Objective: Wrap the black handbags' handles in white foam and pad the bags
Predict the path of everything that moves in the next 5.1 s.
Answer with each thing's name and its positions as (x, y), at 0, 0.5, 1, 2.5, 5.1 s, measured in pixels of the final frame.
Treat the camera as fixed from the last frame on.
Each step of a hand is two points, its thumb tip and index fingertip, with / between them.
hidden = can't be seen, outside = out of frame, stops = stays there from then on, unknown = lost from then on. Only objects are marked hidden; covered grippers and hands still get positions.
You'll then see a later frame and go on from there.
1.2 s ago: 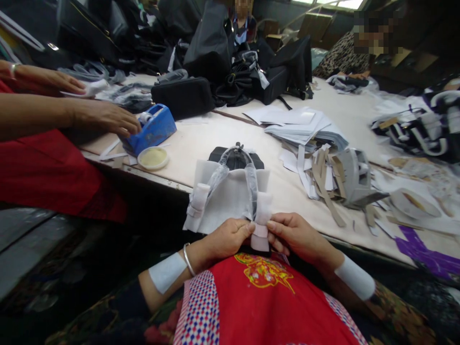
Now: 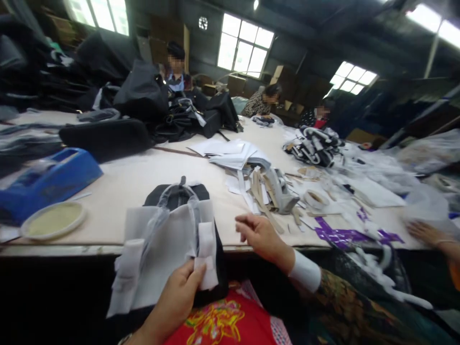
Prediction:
black handbag with white foam padding: (171, 251) (175, 248) (175, 246) (173, 244) (172, 238)
small white foam handle wrap: (207, 255) (213, 255) (216, 251) (213, 254) (208, 250)
small piece of clear tape: hidden hidden (297, 211) (216, 260) hidden
left hand: (208, 262)/(213, 270) (214, 263)/(214, 270) (215, 261)/(216, 268) (213, 261)/(213, 271) (206, 262)/(212, 255)
right hand: (238, 223)/(236, 221) (290, 187)/(290, 187) (292, 210)/(299, 216) (216, 265)/(218, 274) (225, 285)/(196, 255)

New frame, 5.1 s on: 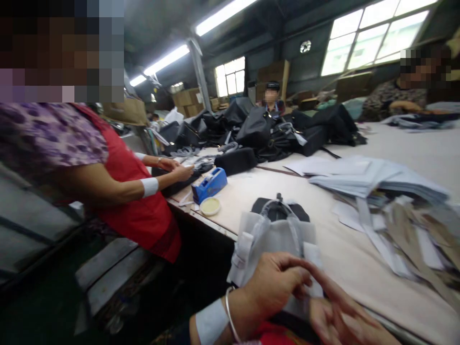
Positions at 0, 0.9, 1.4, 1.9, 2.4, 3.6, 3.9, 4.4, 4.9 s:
small piece of clear tape: hidden (307, 264) (308, 262) (306, 259) (310, 257) (350, 297) (346, 295) (335, 296) (320, 282)
left hand: (312, 276)/(318, 275) (298, 267)/(310, 264) (304, 270)/(307, 268) (305, 259)/(306, 265) (313, 262)/(316, 271) (339, 298)/(348, 296) (337, 294)/(347, 299) (326, 293)/(335, 301) (315, 276)/(318, 284)
right hand: (339, 315)/(298, 266) (370, 292)/(309, 267) (382, 295)/(319, 266) (386, 294)/(317, 256) (372, 301)/(312, 259) (353, 285)/(357, 308) (348, 283)/(352, 308) (352, 295)/(345, 305) (371, 290)/(378, 312)

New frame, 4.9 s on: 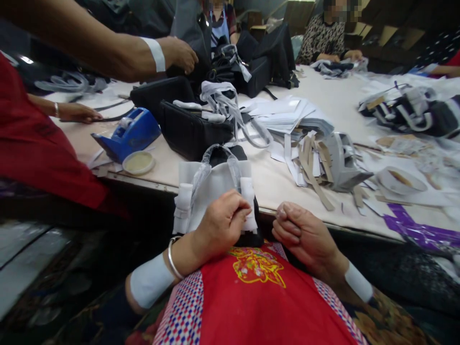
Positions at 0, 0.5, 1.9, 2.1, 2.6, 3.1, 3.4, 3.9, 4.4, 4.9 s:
small piece of clear tape: (249, 213) (267, 215) (259, 221) (257, 221) (255, 225) (259, 226) (253, 225) (251, 227) (247, 223) (247, 222)
left hand: (246, 209)/(248, 215) (268, 221)/(272, 214) (260, 213)/(260, 226) (259, 216)/(254, 226) (250, 223)/(251, 233) (250, 231)/(249, 240) (248, 218)/(244, 228) (244, 224)/(241, 233) (238, 224)/(239, 231) (239, 223)/(241, 228)
right hand: (283, 206)/(285, 219) (272, 208)/(272, 222) (267, 220)/(265, 234) (264, 222)/(263, 235) (257, 225)/(262, 237) (275, 212)/(268, 214) (266, 234)/(260, 223) (261, 224)/(262, 235) (257, 221)/(254, 230) (257, 221)/(253, 224)

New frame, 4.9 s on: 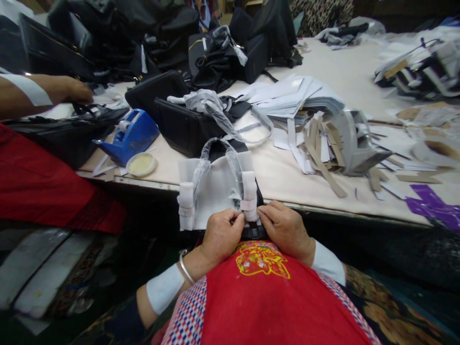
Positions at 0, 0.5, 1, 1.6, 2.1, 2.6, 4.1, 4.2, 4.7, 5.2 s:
small white foam handle wrap: (249, 196) (243, 198) (241, 197) (241, 199) (241, 200) (241, 201) (243, 201) (243, 201) (242, 201) (253, 199)
left hand: (242, 216)/(245, 221) (241, 215)/(246, 222) (236, 217)/(240, 222) (237, 215)/(241, 217) (238, 218)/(241, 226) (232, 219)/(235, 224) (254, 224)/(251, 232) (254, 224)/(250, 232) (252, 222)/(247, 233) (238, 214)/(236, 225)
right hand: (261, 213)/(257, 216) (257, 216)/(250, 216) (258, 210)/(255, 216) (258, 211)/(256, 216) (258, 210)/(258, 216) (258, 212)/(258, 218) (255, 215)/(256, 228) (254, 215)/(257, 229) (266, 213)/(261, 214) (258, 217)/(261, 225)

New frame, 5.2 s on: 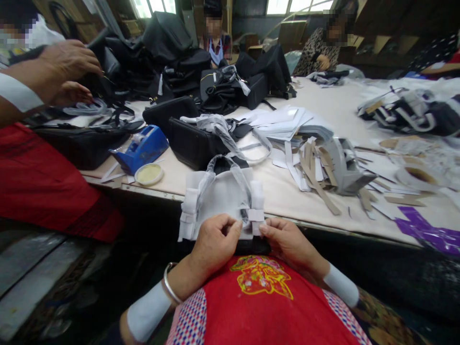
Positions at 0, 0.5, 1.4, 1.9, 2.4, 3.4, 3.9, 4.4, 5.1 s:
black handbag with white foam padding: (224, 201) (222, 201) (220, 199) (220, 209) (221, 218) (257, 233) (259, 211) (262, 211) (256, 186)
small white foam handle wrap: (257, 208) (257, 213) (257, 211) (250, 211) (242, 216) hidden hidden hidden hidden
left hand: (241, 224)/(238, 234) (246, 221)/(241, 211) (246, 211)/(249, 209) (192, 203)/(189, 192) (190, 197)/(185, 192) unknown
right hand: (260, 226)/(262, 235) (262, 214)/(264, 200) (245, 210)/(247, 209) (265, 206)/(265, 203) (251, 209)/(250, 213) (243, 199)/(237, 196) (293, 200)/(290, 196) (278, 188)/(279, 171) (266, 188)/(263, 172)

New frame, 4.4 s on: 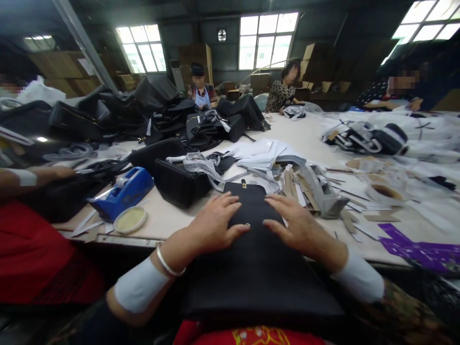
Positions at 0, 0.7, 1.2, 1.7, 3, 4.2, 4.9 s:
black handbag with white foam padding: (253, 254) (245, 224) (243, 210) (245, 206) (252, 238) stops
white tissue paper sheet: (253, 151) (253, 151) (264, 149) (262, 152) (265, 171) (259, 202) (259, 206)
left hand: (244, 231)/(241, 207) (247, 238)/(250, 210) (276, 157)/(271, 151) (270, 152)/(266, 155) (265, 178)/(266, 180) (245, 207)/(236, 211) (258, 210)/(245, 210)
right hand: (266, 226)/(265, 206) (255, 225)/(250, 207) (246, 224)/(240, 202) (247, 217)/(242, 199) (283, 184)/(280, 177) (263, 201)/(261, 193) (270, 204)/(271, 208)

